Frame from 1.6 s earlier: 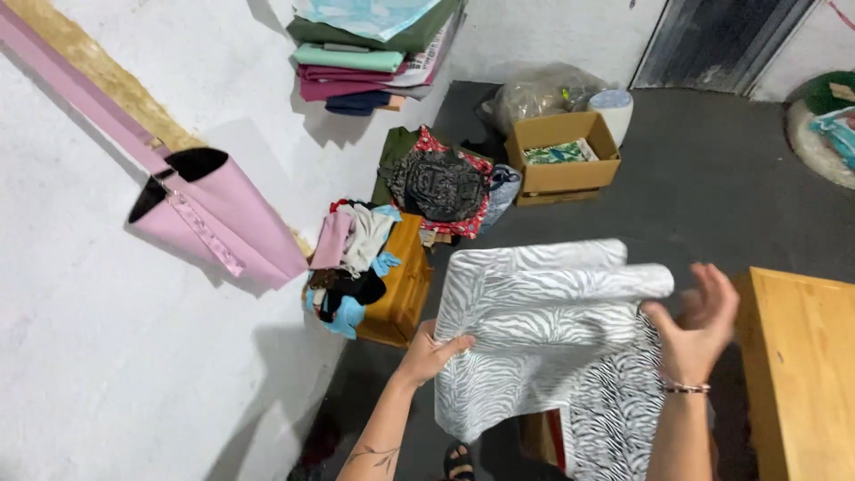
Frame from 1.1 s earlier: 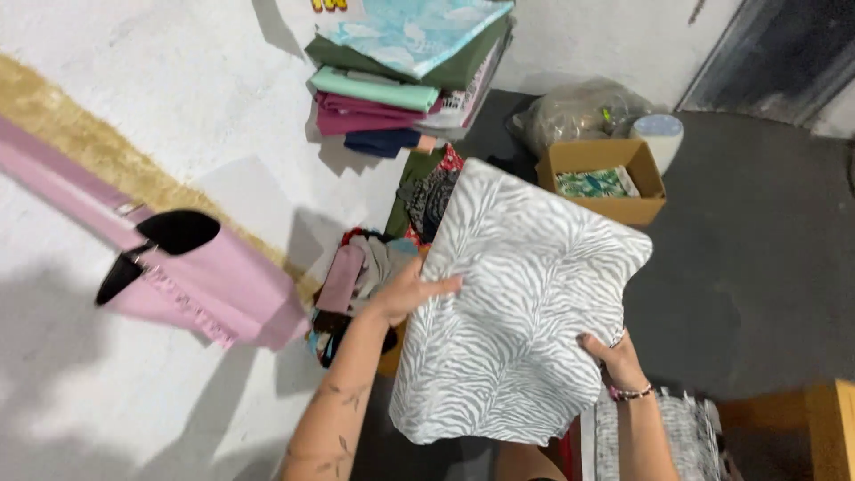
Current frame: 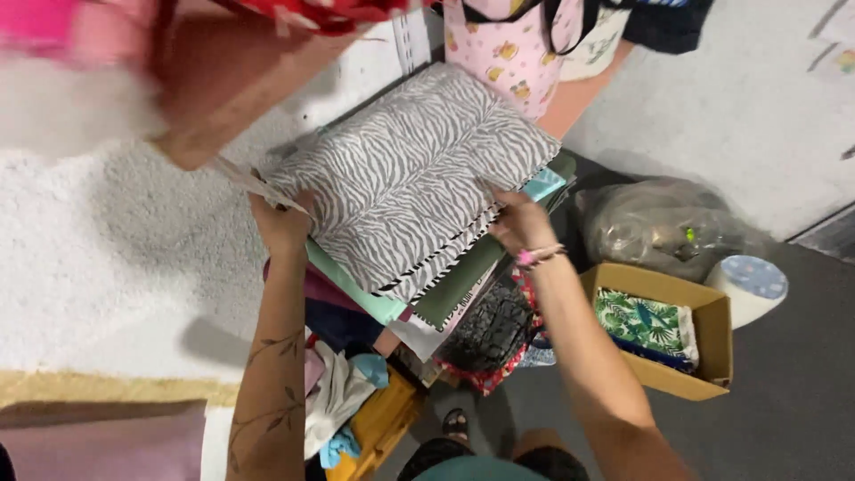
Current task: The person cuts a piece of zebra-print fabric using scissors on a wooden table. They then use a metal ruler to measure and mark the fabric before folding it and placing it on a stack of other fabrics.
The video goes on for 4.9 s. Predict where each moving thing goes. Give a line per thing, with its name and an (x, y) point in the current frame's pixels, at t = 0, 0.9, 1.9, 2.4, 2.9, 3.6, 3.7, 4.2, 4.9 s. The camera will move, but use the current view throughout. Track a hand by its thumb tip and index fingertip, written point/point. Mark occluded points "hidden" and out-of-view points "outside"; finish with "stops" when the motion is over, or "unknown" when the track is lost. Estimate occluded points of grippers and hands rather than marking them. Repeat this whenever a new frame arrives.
folded zebra-print fabric, pale side out: (407, 180) (441, 178) (453, 170) (453, 170) (453, 170) (453, 170) (453, 170) (453, 170) hidden
left hand: (314, 187)/(258, 169) (465, 279)/(447, 249) (793, 384)/(722, 330) (652, 358)/(656, 342) (658, 377)/(629, 387) (685, 298)/(647, 296) (699, 290)/(656, 286) (720, 313)/(642, 296) outside
right hand: (492, 191)/(503, 179) (557, 236)/(547, 227) (758, 320)/(620, 289) (589, 334)/(625, 338) (596, 342)/(624, 340) (588, 369)/(602, 337) (588, 376)/(594, 343) (564, 458)/(535, 448) outside

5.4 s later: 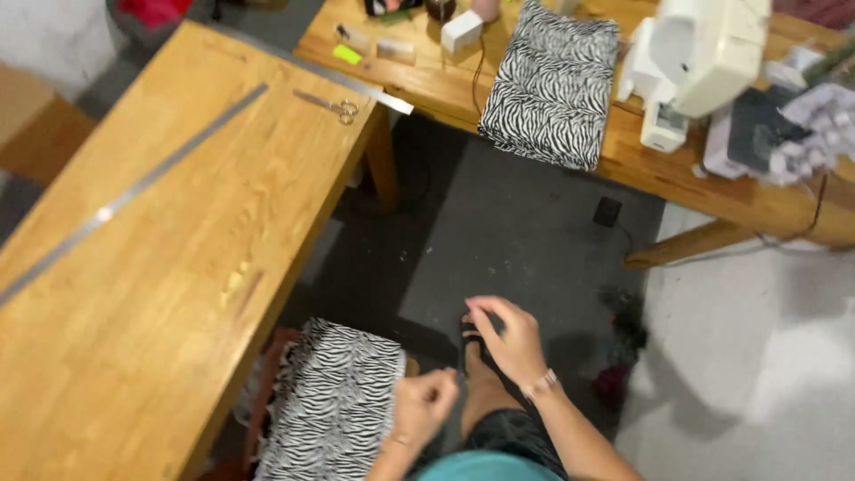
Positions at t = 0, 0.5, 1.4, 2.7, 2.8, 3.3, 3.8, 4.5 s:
zebra-print fabric sheet: (331, 405) (331, 405) (331, 405) (331, 405) (331, 405) (331, 405) (331, 405) (331, 424)
left hand: (454, 383)/(444, 409) (449, 267)/(446, 294) (443, 286)/(441, 301) (476, 406)/(459, 410) (486, 403)/(467, 402) (471, 401)/(450, 360) outside/(424, 468) (368, 415)/(312, 411)
right hand: (478, 315)/(471, 309) (536, 100)/(562, 70) (481, 176)/(478, 170) (405, 349)/(442, 358) (418, 340)/(454, 351) (430, 303)/(443, 317) (399, 336)/(403, 340) (336, 387)/(331, 374)

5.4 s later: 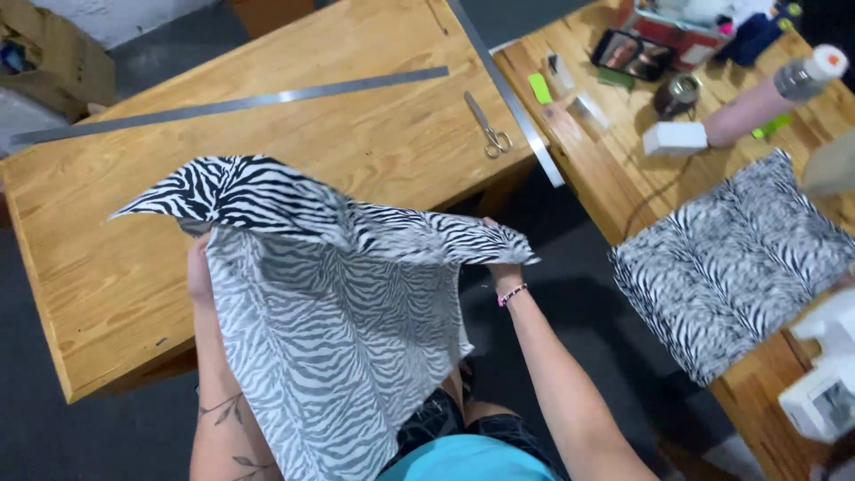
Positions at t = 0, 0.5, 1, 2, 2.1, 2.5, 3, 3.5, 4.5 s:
zebra-print fabric sheet: (341, 301) (313, 201) (280, 143) (303, 147) stops
shorter steel ruler: (501, 84) (501, 84) (501, 84) (497, 65) (499, 48) (408, 33) (351, 170) (397, 133) (392, 127)
left hand: (258, 221)/(254, 205) (156, 163)/(148, 186) (249, 142)/(220, 110) (377, 185)/(355, 156) (419, 167)/(395, 152) (417, 66)/(434, 84) (339, 124)/(313, 153) (371, 82)/(342, 53) (367, 82)/(342, 53)
right hand: (476, 227)/(492, 208) (414, 76)/(419, 86) (410, 83)/(413, 78) (539, 141)/(543, 151) (531, 142)/(533, 150) (425, 157)/(425, 149) (439, 155)/(433, 108) (422, 161)/(428, 144) (416, 164)/(425, 152)

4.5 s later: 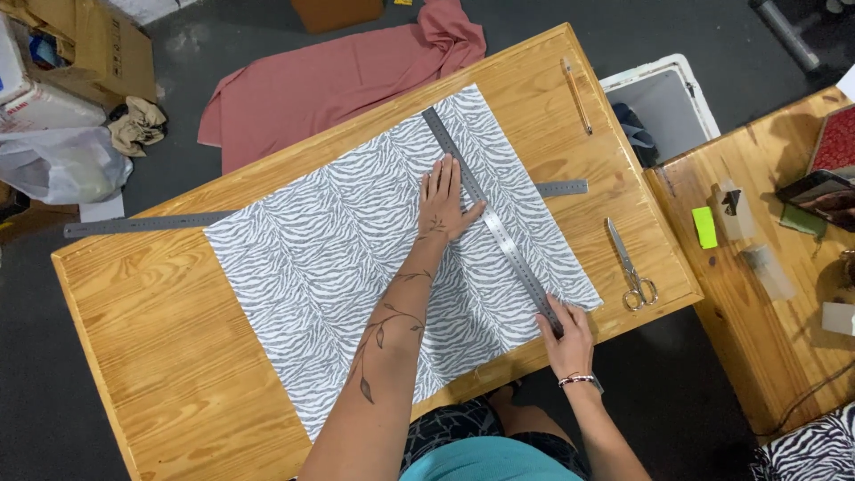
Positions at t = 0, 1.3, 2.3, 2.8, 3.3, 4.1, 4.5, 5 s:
right hand: (539, 317)/(548, 298) (565, 352)/(571, 332) stops

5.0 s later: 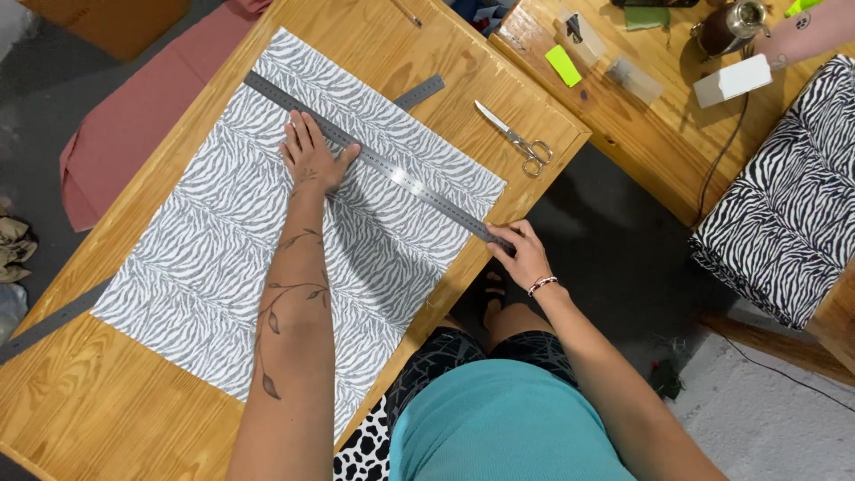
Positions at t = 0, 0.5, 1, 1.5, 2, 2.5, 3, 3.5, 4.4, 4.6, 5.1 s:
zebra-print fabric sheet: (299, 227) (299, 227) (299, 263) (302, 278) (296, 295) (319, 235) (330, 239) (324, 242) stops
shorter steel ruler: (381, 163) (395, 154) (337, 251) (306, 337) (318, 150) (349, 129) (371, 143) stops
left hand: (356, 141)/(304, 113) (278, 313)/(228, 327) (282, 400)/(223, 426) (266, 424)/(224, 464) (227, 383)/(209, 387) (389, 237)/(382, 231) (365, 265)/(334, 252) (315, 279)/(268, 268) (316, 277)/(269, 265) (311, 276)/(266, 262) (248, 237)/(201, 219)
right hand: (488, 245)/(487, 228) (497, 230)/(503, 209) (473, 241)/(468, 221) (386, 258)/(370, 247) (428, 199)/(432, 180) (447, 203)/(451, 184) (409, 216)/(414, 207) (410, 220)/(417, 211) (358, 338)/(335, 316) (368, 378)/(339, 364) (377, 382)/(337, 367)

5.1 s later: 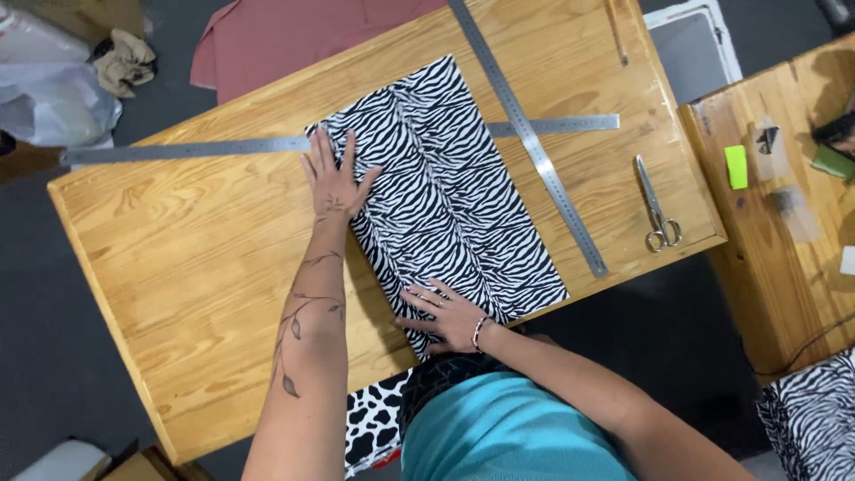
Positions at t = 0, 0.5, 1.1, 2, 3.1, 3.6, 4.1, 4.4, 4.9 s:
left hand: (381, 167)/(351, 131) (383, 157)/(352, 121) (478, 249)/(455, 212) (479, 262)/(460, 229) stops
right hand: (420, 354)/(395, 322) (424, 338)/(402, 313) (554, 238)/(552, 230) (553, 256)/(554, 250) (552, 259)/(552, 252) (551, 260)/(553, 252) (551, 260)/(552, 252) (545, 258)/(549, 247) (539, 258)/(546, 243)

